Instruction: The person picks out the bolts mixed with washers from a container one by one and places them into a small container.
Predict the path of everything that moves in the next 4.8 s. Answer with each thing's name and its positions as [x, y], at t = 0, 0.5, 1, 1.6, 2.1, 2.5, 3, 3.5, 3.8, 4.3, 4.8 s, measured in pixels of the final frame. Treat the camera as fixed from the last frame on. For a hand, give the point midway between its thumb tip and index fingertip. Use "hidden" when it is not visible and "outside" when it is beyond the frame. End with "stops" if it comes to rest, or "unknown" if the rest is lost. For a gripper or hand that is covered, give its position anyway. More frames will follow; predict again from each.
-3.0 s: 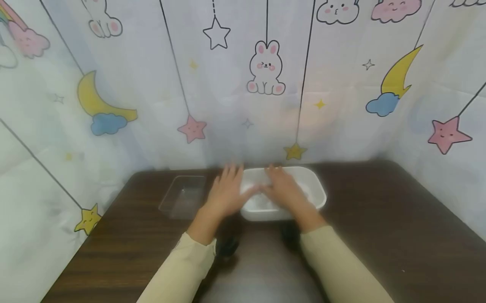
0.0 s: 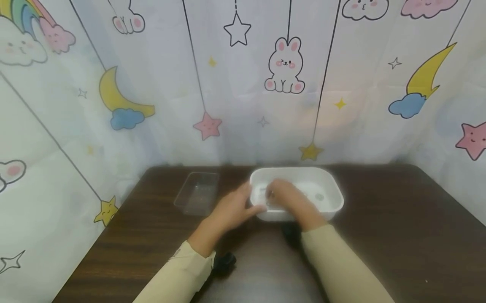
small silver bolt: hidden [267, 191] [268, 191] [268, 189] [267, 187] [263, 183] [234, 185] [206, 195] [205, 197] [202, 200] [204, 203]
left hand: [262, 197] [262, 197] [262, 197] [242, 186] [195, 191] [188, 195] [188, 195] [192, 198] stops
right hand: [272, 200] [270, 195] [268, 193] [268, 192] [267, 189] [265, 183] [235, 186] [206, 196] [205, 200] [204, 203] [204, 205]

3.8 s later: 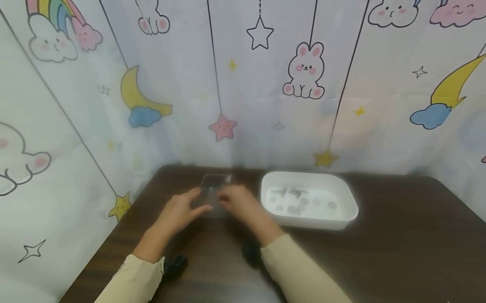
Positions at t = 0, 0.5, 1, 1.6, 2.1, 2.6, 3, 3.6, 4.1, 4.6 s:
small silver bolt: [219, 198] [216, 201] [218, 204] hidden hidden hidden [222, 191] [213, 189] stops
left hand: [206, 199] [206, 199] [207, 199] [207, 199] [207, 199] [207, 199] [207, 198] [207, 199] [208, 196] [224, 194]
right hand: [219, 201] [218, 204] [218, 206] [218, 205] [218, 206] [218, 205] [218, 205] [234, 189] [263, 177] [276, 187]

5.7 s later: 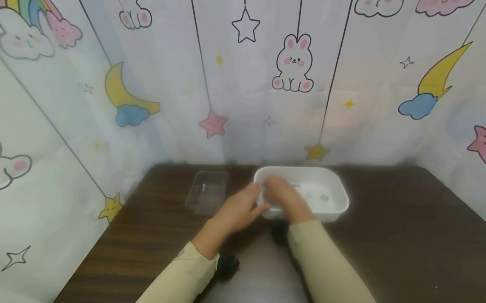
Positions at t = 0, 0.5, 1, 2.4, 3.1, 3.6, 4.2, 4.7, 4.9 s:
small silver bolt: hidden hidden hidden [262, 191] [261, 190] [260, 185] [262, 180] [260, 175] [257, 172]
right hand: [267, 193] [270, 197] [268, 198] [263, 193] [264, 191] [263, 185] [263, 180] [261, 174] [257, 173]

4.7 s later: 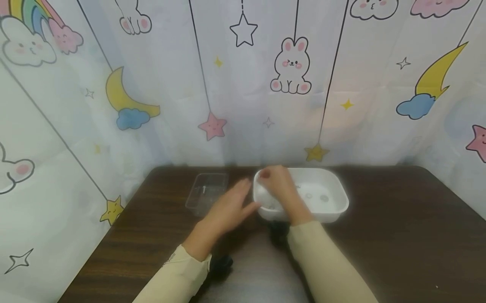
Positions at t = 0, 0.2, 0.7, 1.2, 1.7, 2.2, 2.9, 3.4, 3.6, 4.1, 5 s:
small silver bolt: [260, 177] [256, 173] [234, 180] [214, 198] [213, 201] hidden hidden hidden [206, 193] stops
left hand: [257, 192] [247, 186] [205, 184] [198, 194] [199, 194] [199, 195] [199, 195] [199, 195] [199, 195] [199, 195] [205, 188]
right hand: [261, 176] [257, 174] [235, 182] [214, 199] [212, 202] [211, 203] [209, 206] [210, 205] [210, 205] [210, 204] [240, 178]

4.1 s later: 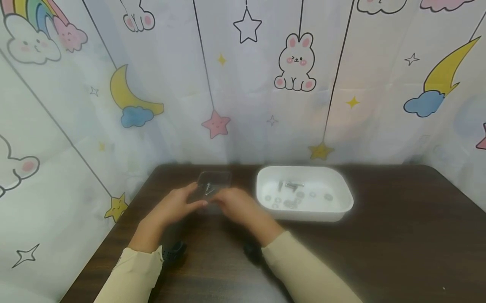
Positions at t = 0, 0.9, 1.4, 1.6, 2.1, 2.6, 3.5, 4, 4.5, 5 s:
left hand: [202, 193] [208, 186] [237, 191] [252, 193] [265, 195] stops
right hand: [213, 202] [243, 176] [277, 177] [280, 181] [280, 189] [278, 195] [277, 199] [276, 195] [276, 198] [272, 194]

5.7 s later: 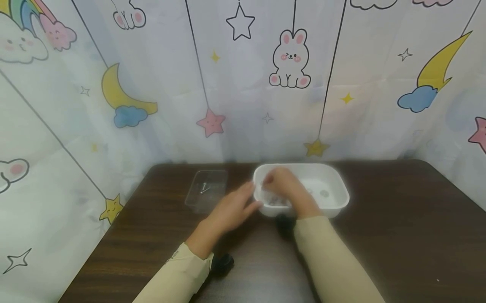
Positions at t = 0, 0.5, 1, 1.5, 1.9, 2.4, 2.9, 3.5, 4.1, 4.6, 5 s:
small silver bolt: [264, 184] [260, 178] [250, 171] [229, 177] [216, 189] [208, 201] [208, 202] [210, 203] [212, 209] [210, 185] [210, 185]
left hand: [262, 192] [262, 192] [245, 187] [215, 184] [204, 189] [200, 190] stops
right hand: [266, 187] [261, 178] [252, 171] [233, 178] [219, 191] [210, 202] [211, 203] stops

